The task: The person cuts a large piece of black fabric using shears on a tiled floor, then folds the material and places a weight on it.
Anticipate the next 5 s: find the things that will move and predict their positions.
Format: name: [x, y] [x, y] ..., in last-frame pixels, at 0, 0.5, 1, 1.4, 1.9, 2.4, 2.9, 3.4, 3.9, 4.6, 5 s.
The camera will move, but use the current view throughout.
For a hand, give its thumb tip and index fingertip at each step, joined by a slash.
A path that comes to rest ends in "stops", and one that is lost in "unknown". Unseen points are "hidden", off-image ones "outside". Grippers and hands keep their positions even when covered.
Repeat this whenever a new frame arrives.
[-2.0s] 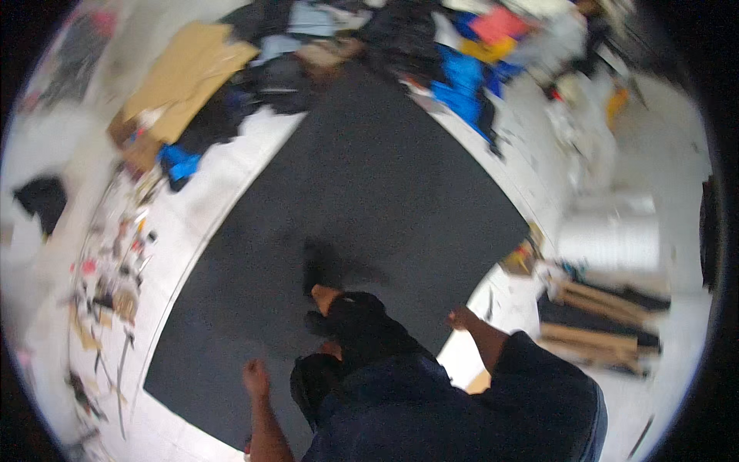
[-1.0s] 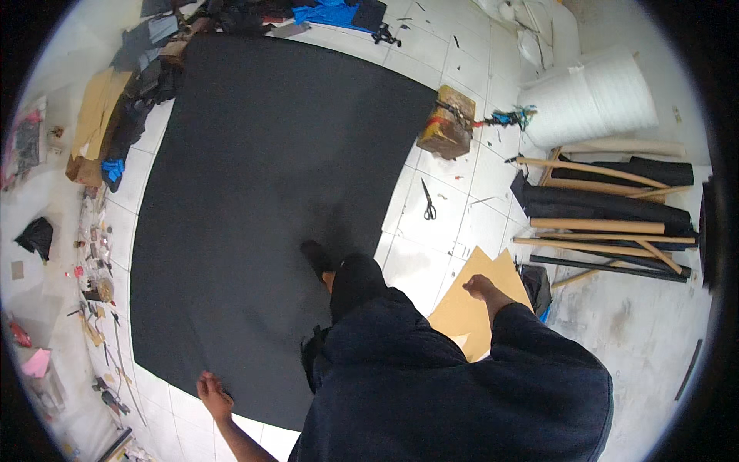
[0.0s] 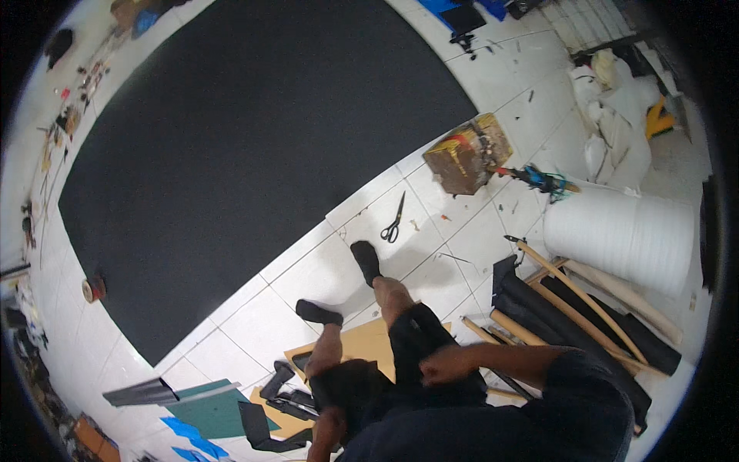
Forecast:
large black fabric sheet: [248, 139] [248, 139] [289, 133] [291, 147] [274, 169] [277, 178] [273, 177] [240, 164] [217, 192] [216, 198] [233, 171]
left hand: [340, 421]/[342, 413] [256, 303]/[243, 296] [261, 290]/[257, 285] [268, 286]/[262, 279] [234, 273]/[229, 271] [246, 271]/[247, 273] [248, 270]/[249, 272] [248, 267]/[248, 263] [256, 263]/[257, 262] [262, 251]/[264, 263] [258, 257]/[259, 258]
right hand: [423, 387]/[433, 380] [392, 165]/[401, 166] [422, 125]/[417, 126] [383, 154]/[381, 165] [395, 156]/[399, 160] [380, 160]/[389, 160] [383, 158]/[395, 158] [346, 177]/[354, 160] [349, 169]/[352, 155] [353, 188]/[352, 173] [354, 172]/[360, 162]

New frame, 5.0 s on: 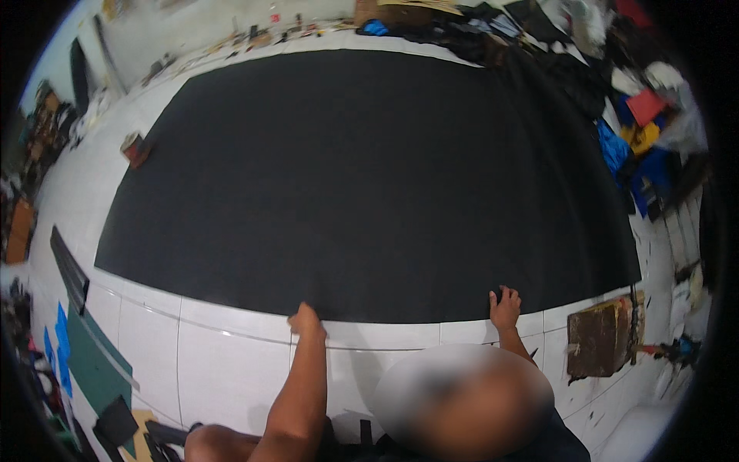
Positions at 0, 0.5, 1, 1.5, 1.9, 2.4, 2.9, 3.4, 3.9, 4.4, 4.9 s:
large black fabric sheet: [369, 185] [414, 188] [425, 200] [426, 232] [426, 232] [434, 232] [440, 230] [442, 227] [432, 217] [394, 212] [394, 212]
black-handled shears: [532, 355] [532, 355] [532, 355] [510, 383] [472, 377] [457, 354] [447, 348] [449, 338] [451, 322] [452, 296] [456, 267]
left hand: [304, 304]/[301, 308] [297, 316]/[280, 311] [392, 325]/[384, 294] [418, 326]/[424, 308] [424, 329]/[428, 321] [427, 328]/[430, 318] [427, 326]/[430, 321] [428, 325]/[429, 324] [424, 326]/[427, 323] [418, 341]/[424, 328] [419, 349]/[425, 326]
right hand: [493, 294]/[503, 288] [508, 279]/[523, 273] [515, 318]/[527, 309] [482, 403]/[494, 405] [459, 402]/[463, 400] [440, 381]/[439, 389] [427, 376]/[428, 386] [427, 368]/[429, 378] [427, 348]/[429, 361] [428, 322]/[429, 336] [431, 291]/[433, 311]

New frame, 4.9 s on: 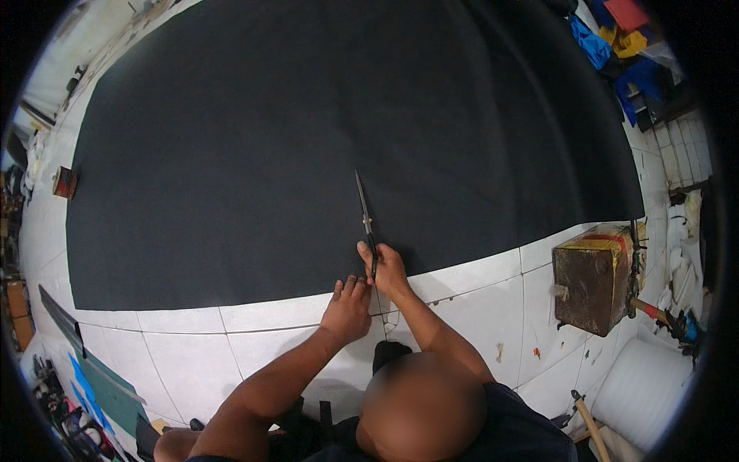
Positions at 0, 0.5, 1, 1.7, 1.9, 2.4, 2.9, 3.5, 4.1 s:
black-handled shears: [367, 223] [360, 174] [348, 118] [338, 76] [338, 62] [331, 51] [333, 50] [322, 14] outside
left hand: [362, 312]/[366, 282] [377, 315]/[379, 280] [377, 319]/[378, 285] [378, 321]/[376, 288] [380, 324]/[379, 289] [341, 127]/[320, 102] [350, 144]/[327, 121] [350, 154]/[327, 130] [312, 50]/[301, 46]
right hand: [360, 243]/[370, 265] [352, 197]/[364, 217] [341, 136]/[352, 159] [330, 89]/[339, 108] [329, 71]/[339, 90] [324, 68]/[333, 85] [331, 74]/[337, 92] [319, 33]/[327, 48] [319, 15]/[327, 28]

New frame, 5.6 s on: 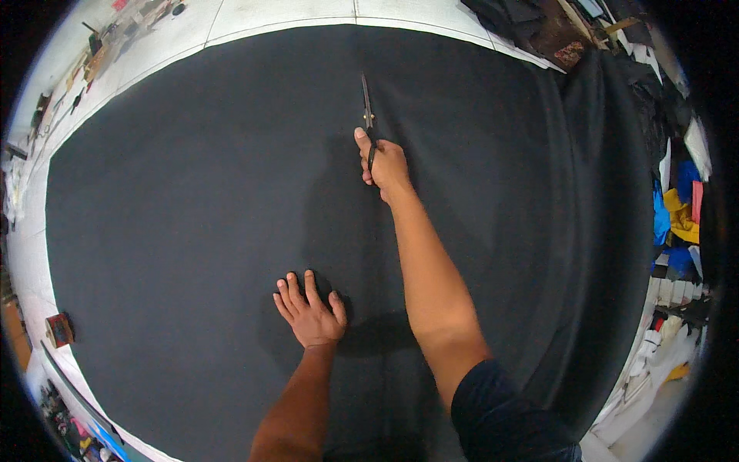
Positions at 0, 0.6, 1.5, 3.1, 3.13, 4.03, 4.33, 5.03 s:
large black fabric sheet: [346, 248] [346, 248] [346, 248] [346, 248] [438, 420] [605, 413] outside hidden
black-handled shears: [369, 120] [364, 44] [456, 396] outside stops
left hand: [330, 295]/[307, 274] [336, 299]/[312, 277] [328, 270]/[300, 249] outside outside outside unknown
right hand: [356, 129]/[365, 156] [352, 52]/[359, 72] [430, 396]/[458, 390] [417, 461]/[422, 454] [416, 461]/[422, 454] outside unknown

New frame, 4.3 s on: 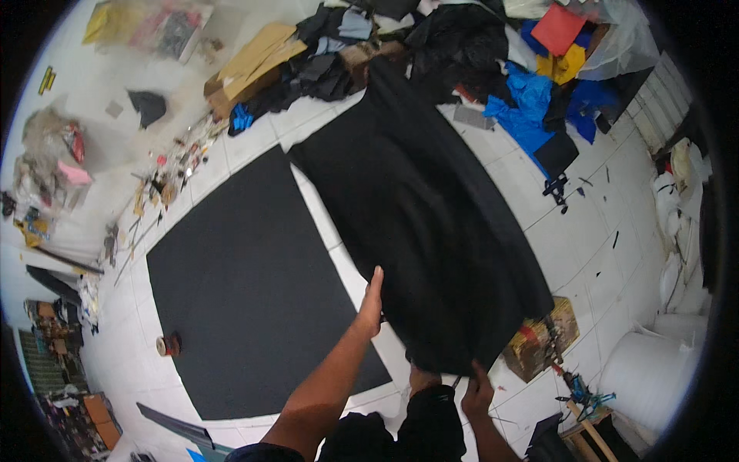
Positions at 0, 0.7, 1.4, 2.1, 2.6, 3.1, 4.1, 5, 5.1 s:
large black fabric sheet: [427, 219] [396, 164] [287, 263] [187, 290] [135, 311] [104, 329] [142, 340] [186, 334] [183, 327]
left hand: [383, 281]/[385, 287] [324, 203]/[342, 202] [205, 196]/[209, 194] [137, 290]/[139, 286] [113, 290]/[114, 287] [94, 273]/[97, 269] [105, 309]/[106, 308] [169, 308]/[171, 304] [168, 300]/[169, 293]
right hand: [472, 378]/[475, 364] [404, 365]/[418, 349] [281, 410]/[291, 412] [191, 422]/[201, 427] [181, 424]/[190, 425] [142, 406]/[148, 409] [137, 400]/[139, 402] [195, 396]/[197, 396] [193, 398]/[195, 398]

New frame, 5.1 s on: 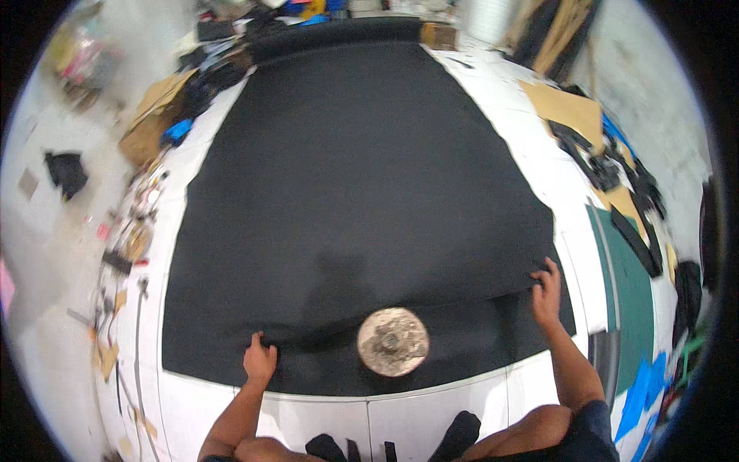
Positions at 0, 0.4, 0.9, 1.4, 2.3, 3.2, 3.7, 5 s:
large black fabric sheet: [358, 191] [326, 197] [363, 196] [381, 213] [410, 228] [404, 224] [430, 234] [434, 242]
rusty red tin can weight: [393, 342] [393, 342] [395, 336] [406, 405] [398, 441] stops
left hand: [273, 348]/[262, 334] [241, 347]/[231, 343] [277, 329]/[287, 335] [279, 338]/[285, 344] [253, 343]/[259, 352] [253, 363]/[255, 367] [261, 373]/[261, 371] [249, 376]/[250, 378]
right hand: [540, 290]/[537, 280] [523, 314]/[525, 308] [393, 349]/[396, 323] [401, 418]/[403, 401] [550, 311]/[547, 314] [548, 334]/[546, 342] [551, 331]/[549, 343] [569, 327]/[572, 333]

